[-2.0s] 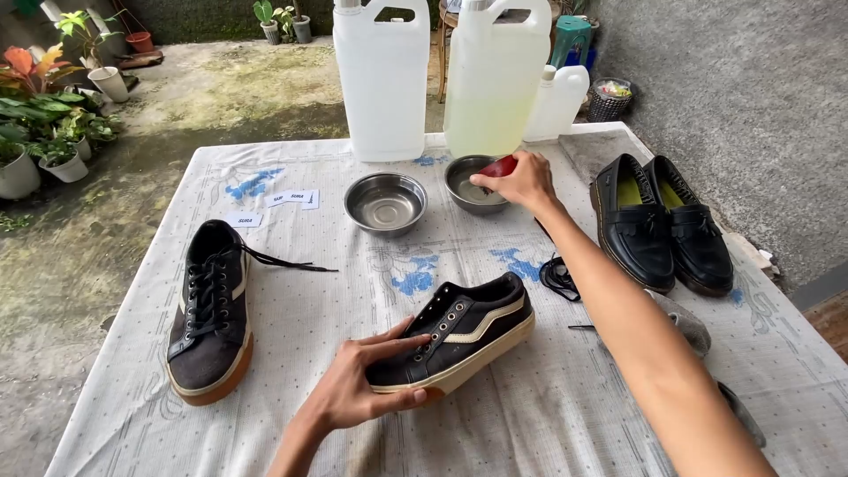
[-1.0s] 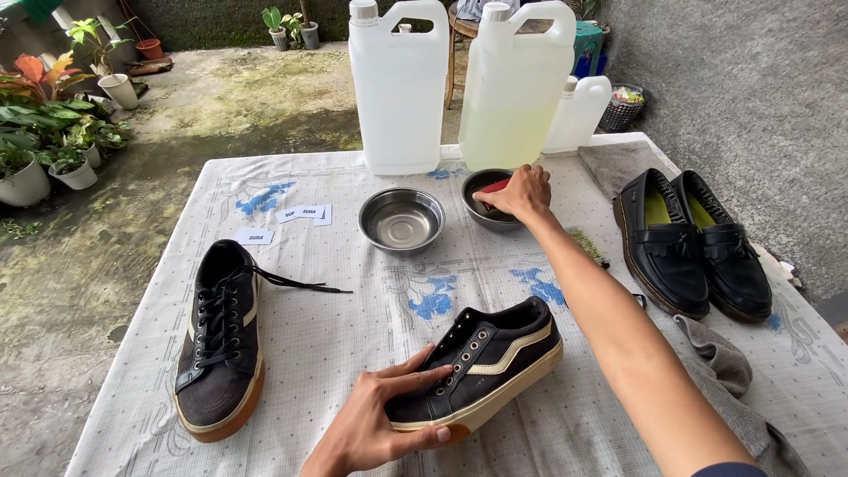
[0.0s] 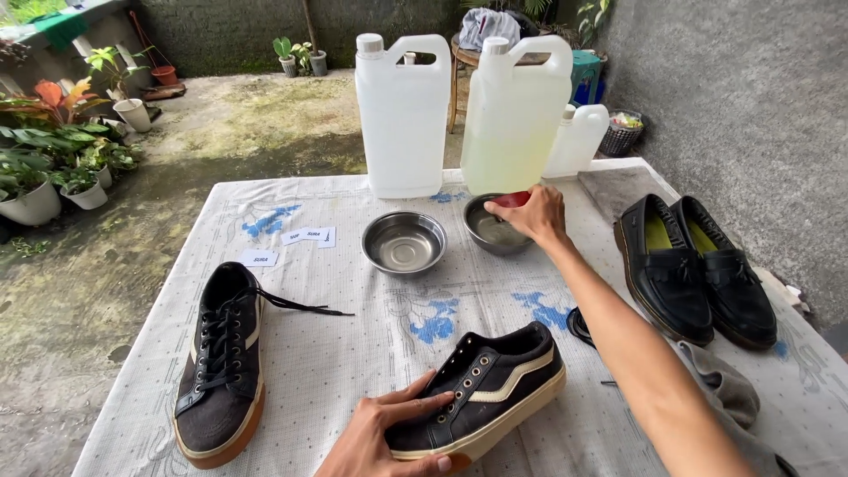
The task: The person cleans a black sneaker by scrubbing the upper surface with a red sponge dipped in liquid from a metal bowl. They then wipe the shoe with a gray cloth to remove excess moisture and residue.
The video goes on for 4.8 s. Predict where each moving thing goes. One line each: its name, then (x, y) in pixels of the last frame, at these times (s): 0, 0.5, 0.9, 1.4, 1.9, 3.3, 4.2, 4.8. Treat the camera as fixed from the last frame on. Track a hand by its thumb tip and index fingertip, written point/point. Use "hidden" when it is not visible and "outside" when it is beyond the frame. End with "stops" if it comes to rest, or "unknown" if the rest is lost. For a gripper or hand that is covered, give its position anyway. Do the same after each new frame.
black sneaker without laces: (480, 396) (477, 394) (479, 397) (481, 397) (483, 421) (482, 398) (470, 402) (476, 402)
red scrubbing brush: (510, 201) (539, 149) (520, 181) (539, 195) (548, 359) (562, 371) (526, 389) (517, 382)
left hand: (453, 462)/(455, 396) (452, 456)/(453, 393) (451, 461)/(453, 396) (451, 460)/(455, 391) outside/(457, 403) (478, 476)/(484, 339) (469, 471)/(483, 337) (474, 475)/(487, 345)
right hand: (486, 204)/(527, 206) (515, 147)/(529, 156) (495, 190)/(521, 185) (519, 191)/(545, 180) (536, 394)/(551, 320) (574, 400)/(563, 331) (495, 419)/(533, 339) (488, 427)/(510, 349)

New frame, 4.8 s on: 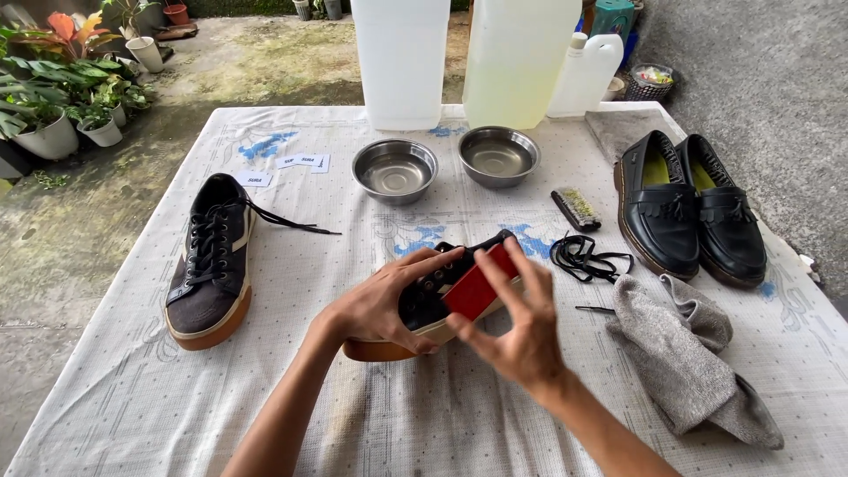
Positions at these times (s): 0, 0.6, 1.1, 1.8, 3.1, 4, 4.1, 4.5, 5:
red scrubbing brush: (480, 284) (467, 293) (456, 293) (501, 262) (504, 252) (496, 260) (474, 276) (481, 271) (448, 292)
left hand: (427, 358)/(455, 250) (426, 355)/(453, 252) (424, 359)/(453, 254) (437, 359)/(457, 247) (445, 362)/(460, 247) (432, 361)/(448, 241) stops
right hand: (448, 322)/(477, 254) (433, 334)/(464, 263) (428, 334)/(453, 264) (471, 288)/(510, 236) (474, 275)/(513, 223) (466, 285)/(504, 234) (442, 306)/(475, 248) (449, 297)/(479, 245) (421, 335)/(436, 268)

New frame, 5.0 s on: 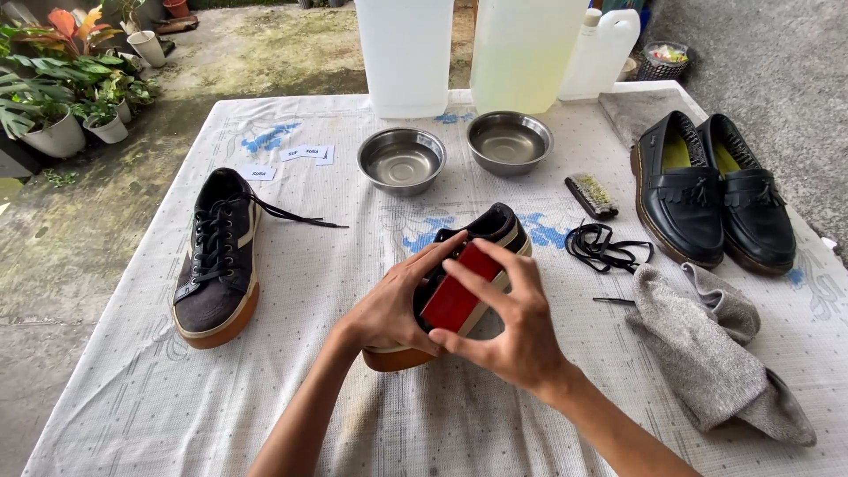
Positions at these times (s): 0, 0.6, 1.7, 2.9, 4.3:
black sneaker without laces: (437, 288) (439, 293) (451, 300) (437, 289) (439, 287)
red scrubbing brush: (460, 289) (483, 267) (562, 154) (500, 136) (513, 92)
left hand: (445, 357)/(459, 233) (444, 362)/(461, 238) (420, 359)/(459, 246) (415, 348)/(455, 238) (417, 346)/(455, 237)
right hand: (432, 334)/(447, 265) (448, 305)/(474, 240) (556, 160)/(569, 139) (480, 142)/(514, 126) (489, 95)/(512, 90)

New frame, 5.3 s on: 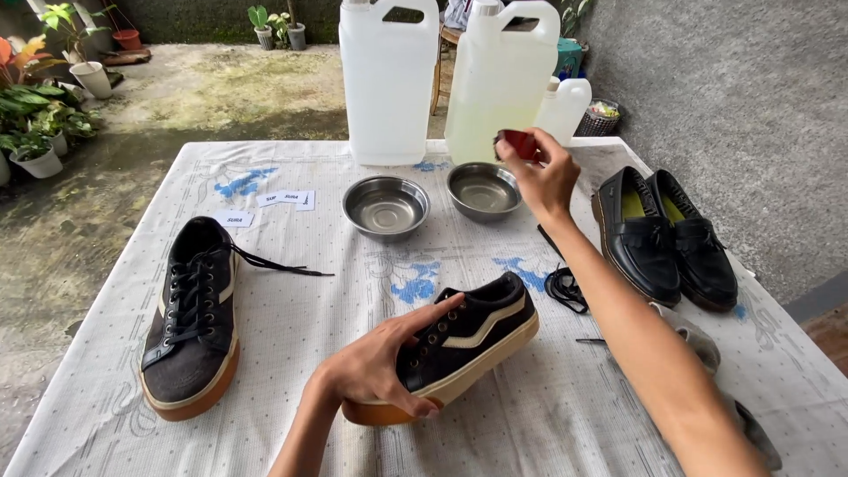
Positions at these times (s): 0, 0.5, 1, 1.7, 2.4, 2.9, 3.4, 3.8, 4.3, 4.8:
red scrubbing brush: (518, 146) (507, 298) (542, 138) (527, 97) (501, 159) (524, 201) (461, 349) (454, 359) (480, 337) (506, 311)
left hand: (436, 411)/(461, 292) (438, 421)/(459, 292) (443, 417)/(466, 295) (443, 412)/(468, 292) (445, 417)/(470, 296) (446, 414)/(461, 292) (441, 417)/(465, 297) (441, 414)/(465, 298) (444, 416)/(469, 302) (457, 412)/(471, 293)
right hand: (503, 144)/(512, 141) (495, 328)/(513, 274) (519, 154)/(533, 125) (504, 101)/(543, 71) (479, 166)/(501, 162) (509, 218)/(515, 199) (433, 394)/(453, 328) (428, 399)/(449, 329) (444, 379)/(473, 306) (466, 346)/(506, 283)

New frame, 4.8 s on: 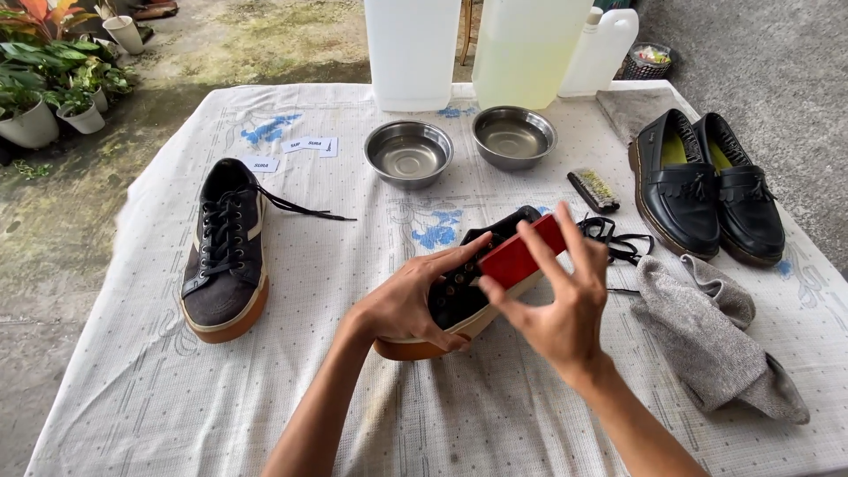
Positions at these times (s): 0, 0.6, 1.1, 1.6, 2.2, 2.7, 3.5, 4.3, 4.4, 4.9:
red scrubbing brush: (522, 250) (474, 282) (507, 261) (478, 279) (522, 240) (522, 245) (534, 232) (487, 264) (472, 279) (517, 244)
left hand: (469, 346)/(487, 233) (459, 345)/(478, 233) (467, 343)/(482, 227) (464, 340)/(479, 232) (470, 341)/(478, 224) (471, 345)/(478, 223) (467, 353)/(481, 225) (463, 356)/(470, 219) (460, 355)/(469, 222) (468, 356)/(484, 227)
right hand: (480, 284)/(523, 222) (451, 331)/(464, 260) (472, 289)/(510, 240) (443, 307)/(480, 253) (483, 264)/(523, 220) (492, 261)/(523, 220) (498, 256)/(533, 207) (453, 299)/(476, 239) (447, 326)/(460, 264) (483, 274)/(517, 220)

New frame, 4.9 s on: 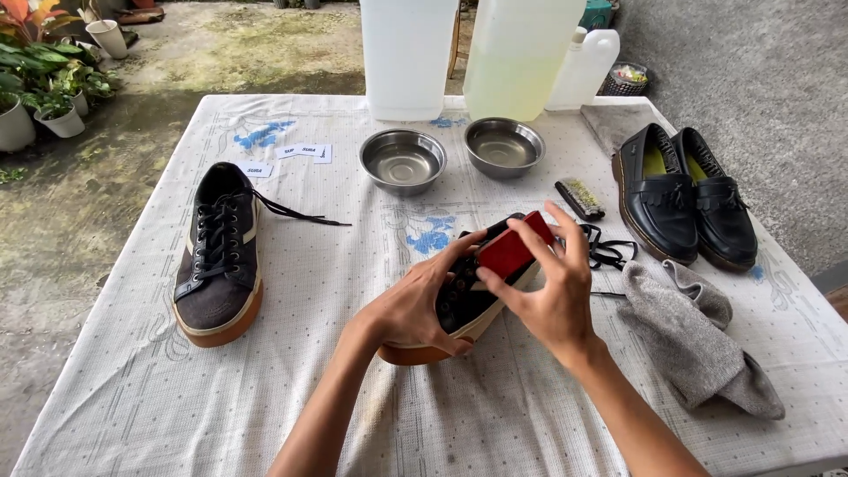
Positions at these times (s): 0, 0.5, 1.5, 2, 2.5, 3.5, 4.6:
black sneaker without laces: (461, 293) (455, 289) (458, 288) (461, 285) (467, 289) (479, 291) (465, 286)
red scrubbing brush: (513, 246) (473, 279) (504, 256) (506, 256) (515, 252) (535, 246) (494, 275)
left hand: (466, 355)/(481, 229) (466, 349)/(472, 219) (464, 348)/(465, 216) (467, 351)/(466, 216) (468, 361)/(477, 226) stops
right hand: (480, 275)/(513, 223) (443, 316)/(458, 259) (472, 280)/(504, 230) (478, 279)/(506, 232) (488, 272)/(514, 222) (511, 267)/(533, 218) (464, 306)/(487, 251)

